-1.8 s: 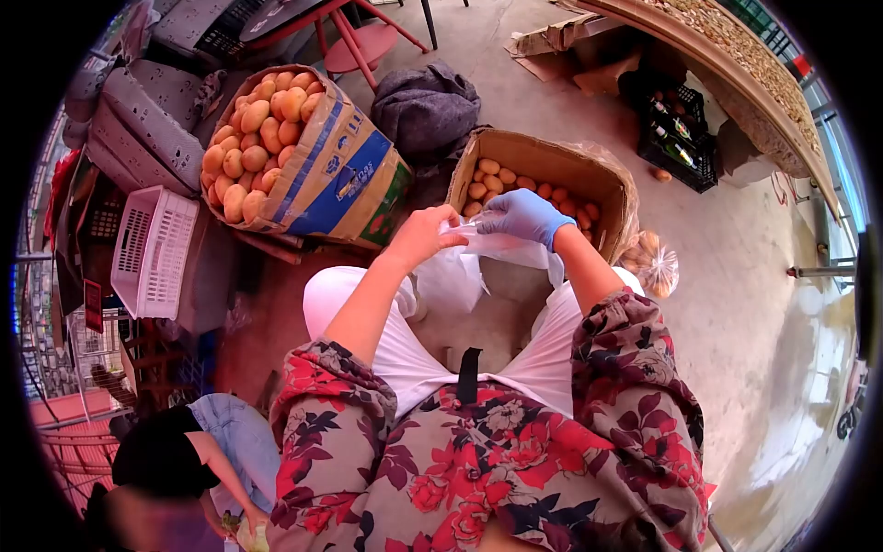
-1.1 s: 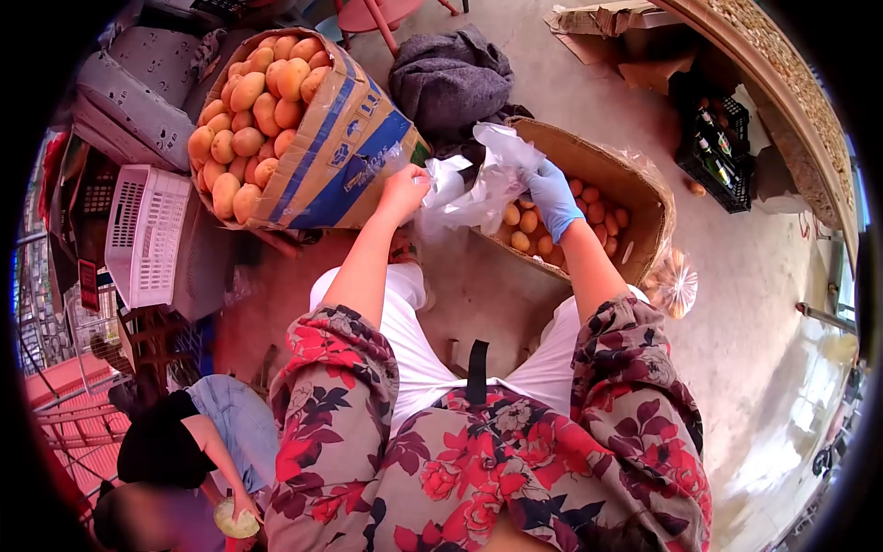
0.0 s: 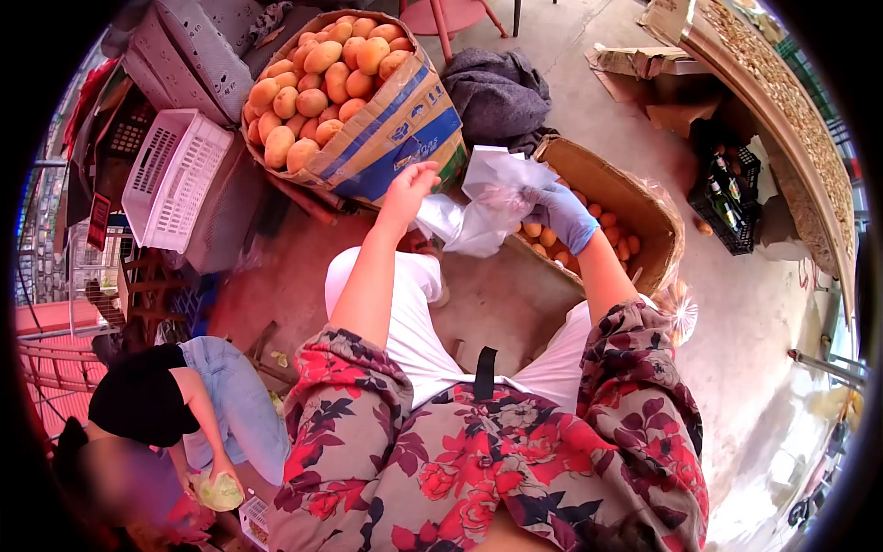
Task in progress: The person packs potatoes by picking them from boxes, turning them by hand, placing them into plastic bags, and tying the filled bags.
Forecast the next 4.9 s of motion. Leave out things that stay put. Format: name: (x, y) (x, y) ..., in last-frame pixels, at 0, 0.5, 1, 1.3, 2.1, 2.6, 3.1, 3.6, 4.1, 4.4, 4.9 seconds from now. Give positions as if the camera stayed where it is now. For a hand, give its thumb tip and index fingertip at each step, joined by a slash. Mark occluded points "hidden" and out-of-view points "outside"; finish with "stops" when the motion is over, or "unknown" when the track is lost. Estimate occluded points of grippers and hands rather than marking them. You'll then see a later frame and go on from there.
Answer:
clear plastic bag: (499, 190) (522, 249) (473, 290) (472, 281) (484, 290) (490, 306) (480, 289) (496, 296) (527, 287) (532, 320) (510, 236)
bundle of plastic bags: (453, 226) (442, 288) (418, 314) (442, 331) (411, 257) stops
left hand: (435, 173)/(433, 165) (489, 234)/(488, 234) (448, 268)/(463, 264) (436, 249)/(421, 230) (482, 274)/(477, 268) (488, 265)/(480, 273) (457, 258)/(459, 268) (470, 261)/(467, 263) (468, 269)/(427, 230) (508, 253)/(505, 230) (392, 216)/(383, 199)
right hand: (523, 190)/(515, 187) (598, 242)/(595, 235) (505, 311)/(500, 284) (509, 284)/(511, 291) (511, 272)/(507, 271) (513, 271)/(511, 275) (524, 265)/(511, 269) (528, 263)/(532, 274) (608, 248)/(602, 248) (547, 291)/(545, 282) (637, 263)/(645, 225)

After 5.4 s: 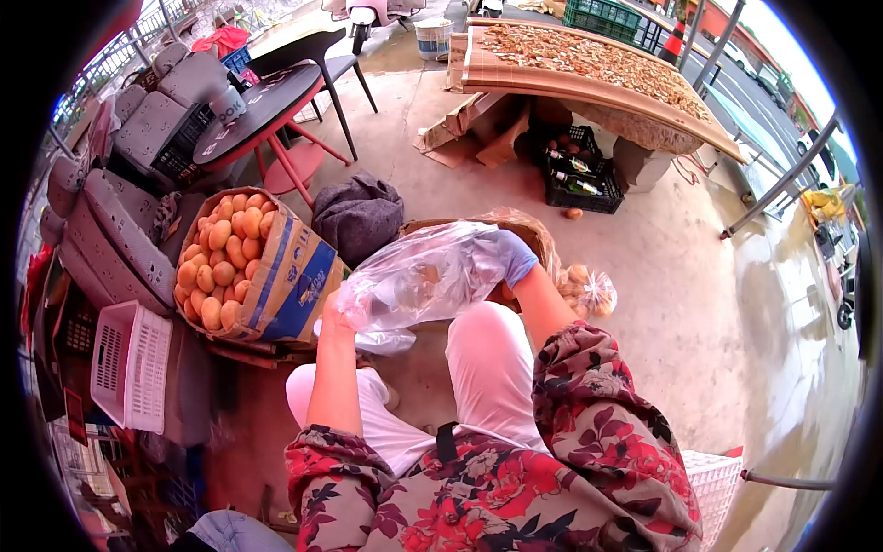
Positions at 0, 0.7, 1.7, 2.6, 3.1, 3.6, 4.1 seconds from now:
clear plastic bag: (421, 273) (455, 261) (455, 297) (440, 277) (425, 257) stops
tapered yellow potato: hidden hidden hidden (401, 250) (379, 273) (384, 275) (385, 278)
left hand: (348, 279)/(356, 275) (393, 270)/(411, 269) (409, 281)/(419, 285) (403, 266)/(385, 238) (373, 285)/(371, 267) (373, 283)/(383, 277) (378, 289)/(383, 282)
right hand: (476, 228)/(468, 229) (498, 212)/(488, 215) (505, 287)/(513, 285) (410, 221)/(387, 246) (379, 256)/(375, 264) stops

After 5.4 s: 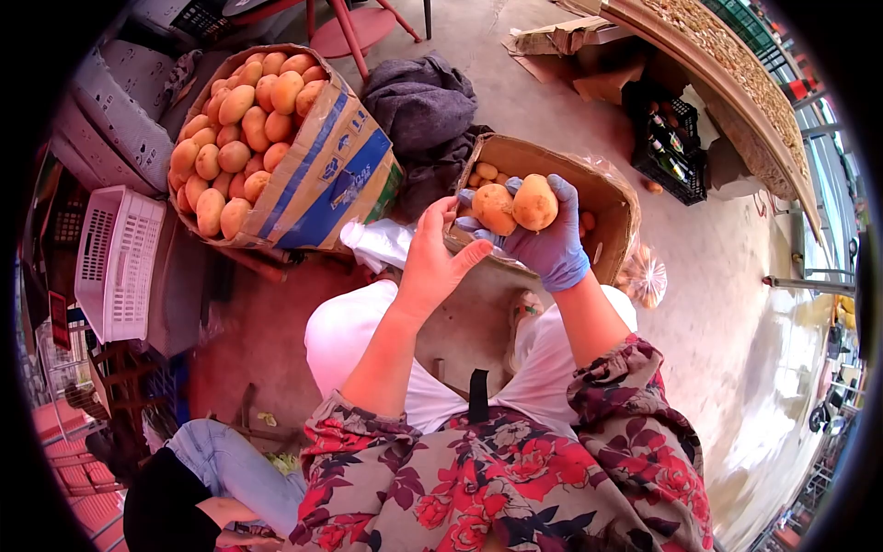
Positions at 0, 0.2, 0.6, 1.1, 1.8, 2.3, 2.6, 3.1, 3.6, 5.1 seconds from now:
clear plastic bag: (547, 218) (547, 218) (547, 218) (547, 218) (547, 218) (547, 218) (547, 218) (547, 218) (547, 218) (522, 219)
tapered yellow potato: (534, 203) (514, 219) (507, 225) (518, 217) (508, 238) (504, 225) (501, 221) (503, 224) (601, 181) hidden
oval yellow potato: (494, 208) (477, 223) (420, 207) (433, 206) (466, 206) (518, 179) (522, 181) (530, 182) (617, 140) hidden
left hand: (489, 240)/(456, 201) (498, 251)/(464, 195) (385, 196)/(452, 200) (400, 195)/(466, 208) (475, 229)/(460, 179) (488, 248)/(475, 193) (498, 239)/(484, 198) (484, 239)/(486, 203) (468, 201)/(457, 198) (495, 220)/(492, 215)
right hand: (555, 176)/(514, 180) (530, 191)/(502, 191) (513, 201)/(490, 198) (536, 176)/(505, 187) (507, 189)/(485, 209) (533, 168)/(492, 182) (538, 169)/(495, 182) (536, 171)/(503, 180) (624, 137)/(589, 146) (576, 221)/(582, 216)

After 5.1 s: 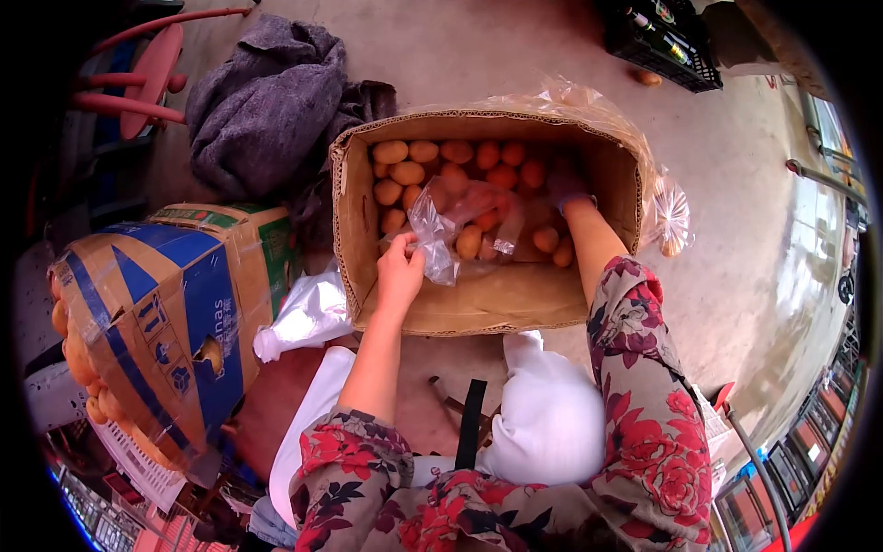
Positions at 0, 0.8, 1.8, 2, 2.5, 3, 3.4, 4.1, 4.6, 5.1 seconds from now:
clear plastic bag: (462, 225) (447, 265) stops
yellow potato: hidden (535, 307) (385, 477) (386, 479) (364, 509) (355, 490) (406, 465) (339, 512) (309, 503) (318, 483)
yellow potato: hidden (493, 321) (360, 482) (352, 482) (331, 475) (319, 474) (346, 464) (295, 498) (320, 500) (321, 492)
left hand: (420, 252)/(415, 240) (406, 323)/(395, 291) (320, 493)/(316, 481) outside/(272, 547) (345, 545)/(325, 520) (316, 499)/(317, 484) (335, 523)/(332, 512) (261, 518)/(281, 449) (262, 474)/(304, 474) (233, 483)/(302, 441)
right hand: (549, 169)/(557, 155) (575, 292)/(504, 283) (373, 471)/(341, 454) (382, 473)/(335, 456) (354, 474)/(325, 448) (342, 484)/(329, 449) (382, 432)/(329, 451) (329, 532)/(309, 475) (336, 543)/(272, 499) (337, 508)/(271, 467)

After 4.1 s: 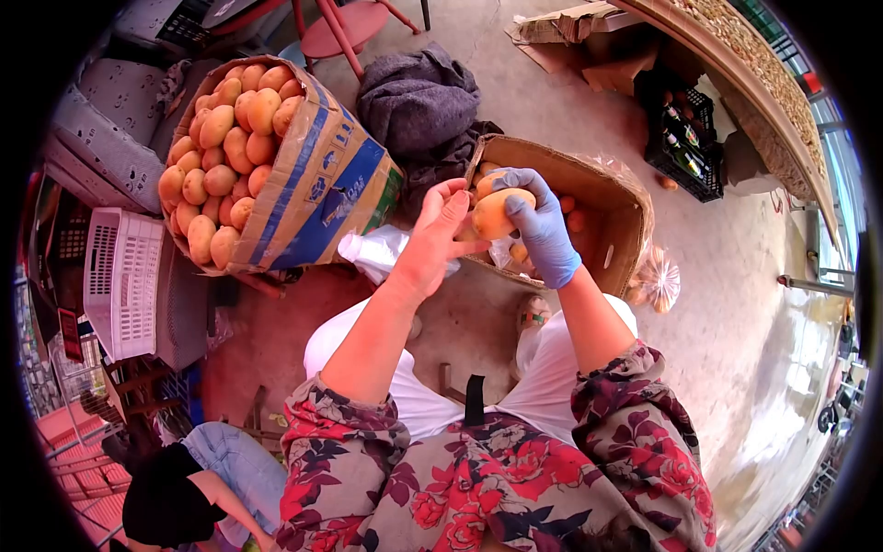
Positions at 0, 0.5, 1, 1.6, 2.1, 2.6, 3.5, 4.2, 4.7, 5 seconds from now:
clear plastic bag: (508, 253) (508, 253) (508, 253) (515, 226) (488, 227) (491, 235) (506, 227) (501, 229) stops
yellow potato: (499, 214) (482, 205) (505, 187) hidden hidden hidden hidden hidden hidden hidden
yellow potato: (490, 186) (456, 241) (486, 210) hidden hidden hidden hidden hidden hidden hidden
oval yellow potato: hidden hidden hidden hidden hidden hidden (550, 162) (501, 226) (517, 184) (528, 178)
oblong yellow potato: hidden hidden hidden hidden hidden hidden (545, 202) (514, 267) (521, 228) (524, 220)
left hand: (456, 188)/(470, 187) (445, 194)/(479, 200) (454, 166)/(500, 175) (512, 246)/(505, 237) (491, 232)/(487, 234) (490, 209)/(484, 212) (492, 202)/(490, 197) (509, 255)/(509, 206) (462, 176)/(481, 144) (516, 228)/(498, 169)
right hand: (504, 203)/(498, 186) (489, 228)/(486, 173) (478, 236)/(492, 165) (538, 217)/(531, 224) (504, 205)/(504, 208) (485, 183)/(498, 165) (563, 164)/(533, 162) (512, 242)/(498, 205) (552, 172)/(498, 173) (559, 170)/(512, 170)

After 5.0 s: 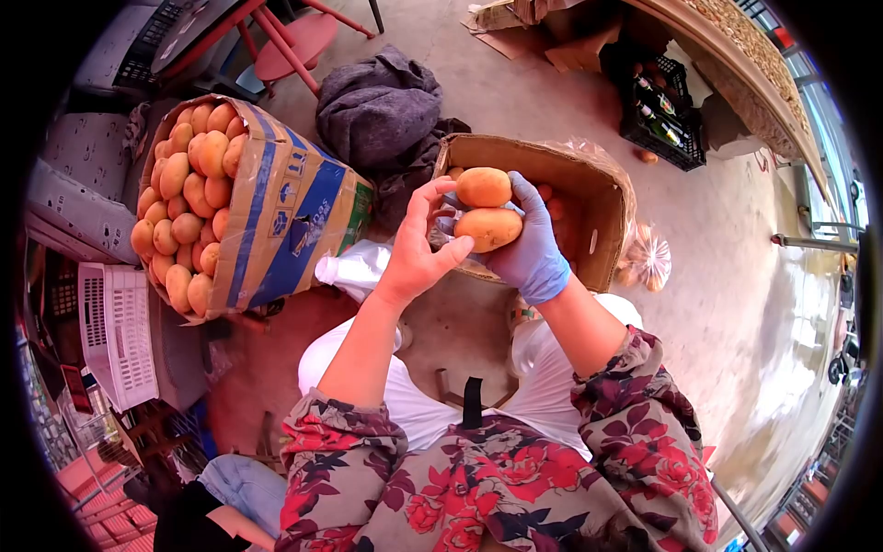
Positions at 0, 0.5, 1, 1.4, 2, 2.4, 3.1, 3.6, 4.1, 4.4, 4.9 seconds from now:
clear plastic bag: (474, 231) (474, 231) (474, 231) (474, 231) (474, 231) (474, 231) (474, 231) (468, 223) (483, 240) (507, 234) (498, 236)
oval yellow potato: (483, 186) (502, 177) (481, 207) (478, 216) (425, 304) hidden hidden (505, 243) hidden hidden hidden
oblong yellow potato: (488, 229) (477, 216) (491, 310) hidden hidden hidden (397, 286) (494, 219) hidden hidden hidden
left hand: (475, 244)/(450, 181) (482, 233)/(478, 192) (435, 208)/(452, 202) (378, 202)/(395, 198) (423, 303)/(425, 302) (421, 285)/(410, 282) (379, 271)/(405, 274) (482, 233)/(470, 227) (454, 227)/(451, 224) (503, 239)/(504, 239) (483, 247)/(485, 247)
right hand: (516, 173)/(466, 180) (526, 175)/(499, 158) (495, 182)/(471, 170) (483, 186)/(463, 187) (415, 288)/(412, 289) (430, 291)/(437, 284) (404, 301)/(408, 286) (487, 224)/(482, 220) (516, 230)/(522, 226) (533, 202)/(522, 198) (492, 185)/(496, 170)

